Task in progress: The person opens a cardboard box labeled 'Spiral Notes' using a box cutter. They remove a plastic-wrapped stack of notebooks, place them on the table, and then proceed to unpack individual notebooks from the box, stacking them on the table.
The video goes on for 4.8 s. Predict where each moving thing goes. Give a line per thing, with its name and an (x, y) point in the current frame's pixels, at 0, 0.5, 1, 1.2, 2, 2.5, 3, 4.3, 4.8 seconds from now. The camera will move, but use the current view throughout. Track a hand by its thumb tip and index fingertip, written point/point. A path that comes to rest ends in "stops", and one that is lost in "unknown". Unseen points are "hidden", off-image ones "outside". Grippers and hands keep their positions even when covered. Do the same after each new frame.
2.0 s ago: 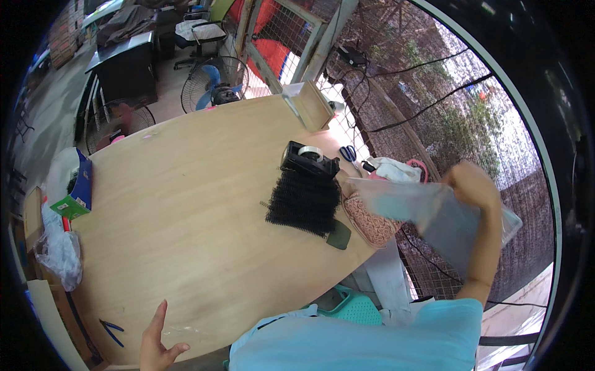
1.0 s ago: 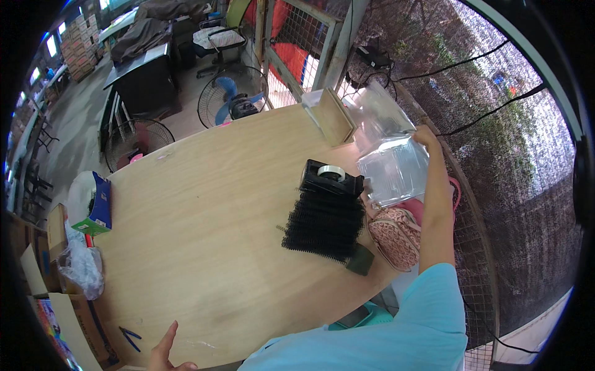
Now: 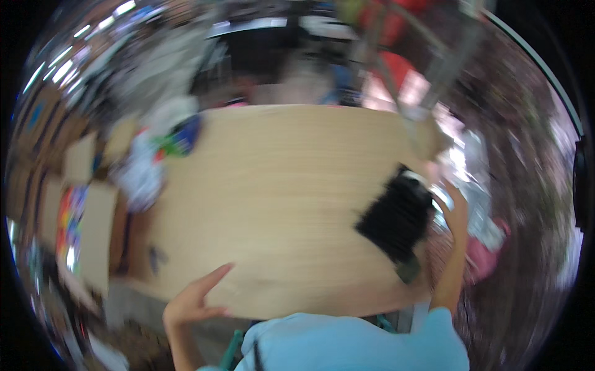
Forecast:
open cardboard box: (88, 227) (88, 227) (96, 216) (109, 212) (96, 227) (90, 236) (98, 229) stops
stack of red-orange Glam Girl notebooks: hidden (68, 194) (68, 194) (68, 194) (68, 194) (68, 194) (68, 194) (68, 194) (72, 235)
left hand: (233, 317)/(229, 266) (115, 296)/(104, 282) (58, 248)/(53, 249) (57, 232)/(60, 237) (65, 274)/(69, 274) (73, 290)/(79, 283) (81, 288)/(87, 273) (71, 278)/(68, 272) (64, 225)/(68, 229)
right hand: (436, 203)/(445, 183) (204, 281)/(187, 271) (100, 236)/(97, 221) (136, 242)/(146, 231) (99, 231)/(110, 234) (95, 176)/(95, 178) (103, 162)/(105, 162) (89, 294)/(86, 286) (86, 291)/(85, 287)

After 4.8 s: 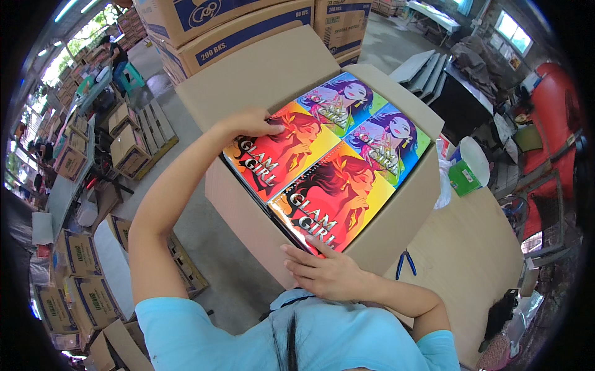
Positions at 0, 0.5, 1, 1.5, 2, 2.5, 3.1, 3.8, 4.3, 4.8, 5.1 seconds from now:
open cardboard box: (321, 172) (324, 167) (326, 165) (324, 170) (320, 168) (377, 170) stops
stack of red-orange Glam Girl notebooks: (281, 148) (283, 152) (281, 151) (286, 151) (283, 142) (276, 140) (448, 171) (451, 317) (466, 311) (482, 292) (484, 294)
stack of red-orange Glam Girl notebooks: (332, 198) (332, 198) (332, 198) (332, 198) (332, 198) (332, 198) (332, 198) (308, 188) (292, 183) (473, 255) (520, 274)
left hand: (286, 125)/(270, 130) (280, 130)/(282, 135) (278, 130)/(273, 136) (295, 128)/(289, 139) (300, 121)/(301, 119) (287, 127)/(284, 108) (475, 160)/(438, 127) (321, 163)/(311, 167) (306, 150)/(298, 153) unknown
right hand: (305, 282)/(299, 272) (306, 287)/(301, 279) (301, 282)/(297, 275) (305, 284)/(301, 279) (304, 282)/(301, 278) (331, 253)/(332, 226) (474, 206)/(461, 170) (450, 334)/(449, 322) (465, 319)/(465, 319) (482, 294)/(475, 301) (483, 303)/(482, 303)

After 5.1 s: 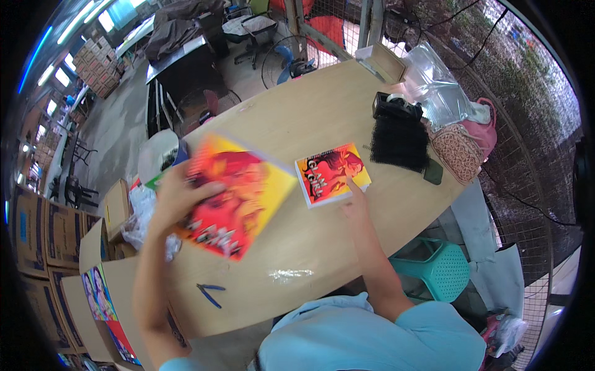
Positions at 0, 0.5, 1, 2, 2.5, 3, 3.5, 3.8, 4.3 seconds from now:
clear plastic sleeves: (435, 86) (435, 86) (435, 86) (445, 94) (430, 80) (436, 93) (441, 93) (457, 105) (441, 92)
stack of red-orange Glam Girl notebooks: (333, 173) (334, 180) (335, 188) (335, 188) (335, 188) (335, 188) (335, 188) (335, 188) hidden
stack of red-orange Glam Girl notebooks: (232, 197) (337, 169) (337, 165) (332, 163) stops
left hand: (223, 189)/(210, 171) (348, 158)/(337, 160) (336, 155)/(330, 133) (258, 182)/(262, 186) (249, 186)/(255, 189) (275, 202)/(270, 200) (280, 197)/(272, 197) (277, 203)/(267, 196) (343, 187)/(348, 176)
right hand: (346, 180)/(353, 172) (355, 158)/(356, 151) (345, 156)/(348, 154) (470, 115)/(470, 120) (466, 99)/(457, 97) (461, 99)/(455, 97) (463, 100)/(460, 100) (493, 120)/(492, 120) (393, 194)/(382, 185)

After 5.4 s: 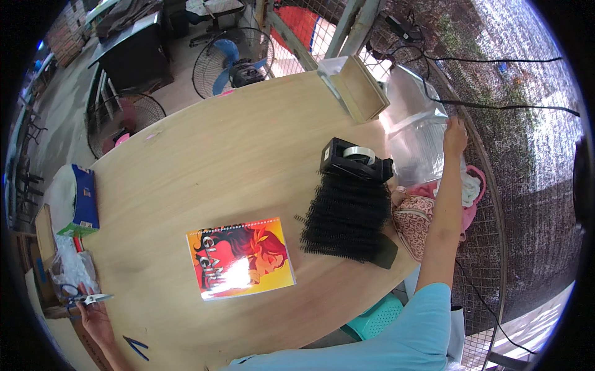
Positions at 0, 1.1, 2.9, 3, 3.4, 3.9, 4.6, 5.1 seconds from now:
clear plastic sleeves: (416, 125) (421, 145) stops
stack of red-orange Glam Girl notebooks: hidden (251, 279) (227, 294) stops
stack of red-orange Glam Girl notebooks: (241, 258) (243, 251) (180, 336) stops
stack of purple-green Glam Girl notebooks: hidden hidden hidden hidden hidden hidden outside (273, 228)
blue-handled scissors: (84, 298) (323, 219) (295, 301) stops
left hand: (78, 297)/(80, 284) (201, 265)/(222, 247) unknown
right hand: (458, 125)/(461, 124) (309, 248)/(309, 237) outside outside/(142, 370) outside unknown

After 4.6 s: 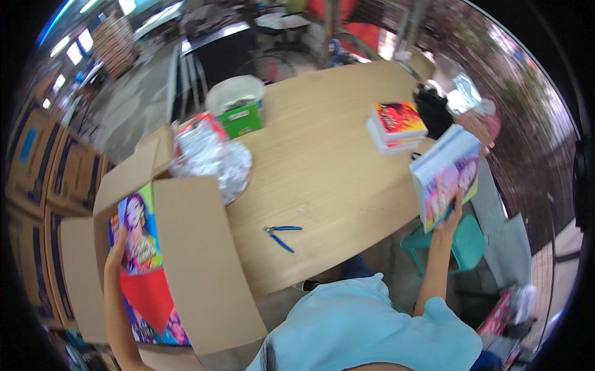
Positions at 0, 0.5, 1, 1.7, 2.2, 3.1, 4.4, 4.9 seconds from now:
stack of purple-green Glam Girl notebooks: (447, 178) (411, 108) (404, 114) (404, 120) stops
stack of purple-green Glam Girl notebooks: (139, 230) (131, 229) (83, 184) (414, 105) (408, 111) (418, 108) stops
blue-handled scissors: (416, 156) (416, 156) (416, 156) (416, 156) (416, 156) (416, 156) (421, 108) (419, 109)
blue-handled cutting pliers: (280, 235) (280, 235) (280, 235) (280, 235) (280, 235) (280, 235) (307, 199) (272, 204)
left hand: (121, 229)/(132, 229) (117, 220)/(128, 231) (67, 188)/(44, 175) (422, 95)/(402, 88) (407, 100)/(395, 81) (375, 143)/(361, 145) (323, 204)/(299, 202) (158, 293)/(145, 294)
right hand: (458, 190)/(449, 176) (418, 109)/(418, 120) (414, 111)/(421, 143) (433, 100)/(426, 101) (423, 112)/(427, 108) (430, 153)/(430, 144) (439, 116)/(435, 108) (282, 221)/(276, 198)

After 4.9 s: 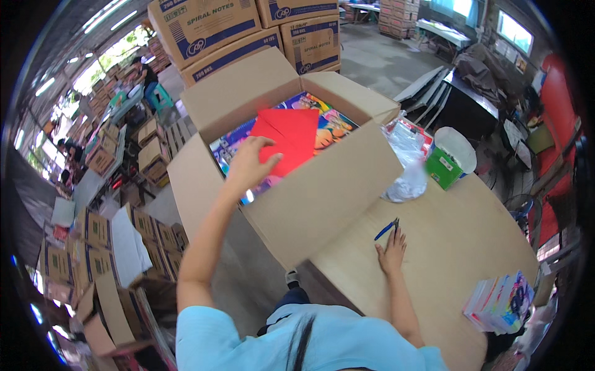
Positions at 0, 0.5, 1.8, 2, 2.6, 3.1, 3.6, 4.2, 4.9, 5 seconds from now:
red envelope: (288, 137) (282, 148) (447, 214) (470, 171) (433, 138) (421, 159) (426, 134) (469, 124) (422, 168) (399, 189)
crumpled plastic bag: (407, 178) (407, 178) (392, 184) stops
floral spiral notebook: (406, 140) (406, 140) (406, 140) (401, 144) (384, 115) (402, 142) (403, 157) (412, 156) (421, 121) (416, 127)
red notebook with binder clip: (420, 137) (420, 137) (420, 137) (420, 137) (420, 137) (420, 137) (420, 137) (404, 131) (425, 89) (434, 100)
left hand: (282, 160)/(272, 148) (270, 120)/(264, 106) (400, 172)/(389, 164) (398, 149)/(387, 137) (388, 131)/(372, 122) (393, 142)/(386, 139) (392, 156)/(381, 150) (402, 156)/(392, 151) (409, 129)/(404, 126) (404, 130)/(402, 128)
right hand: (377, 247)/(395, 232) (405, 217)/(413, 210) (468, 205)/(471, 203) (484, 187)/(485, 182) (441, 153)/(444, 151) (416, 163)/(419, 160) (439, 152)/(441, 146) (478, 145)/(481, 140) (436, 154)/(434, 153) (433, 161)/(428, 158)

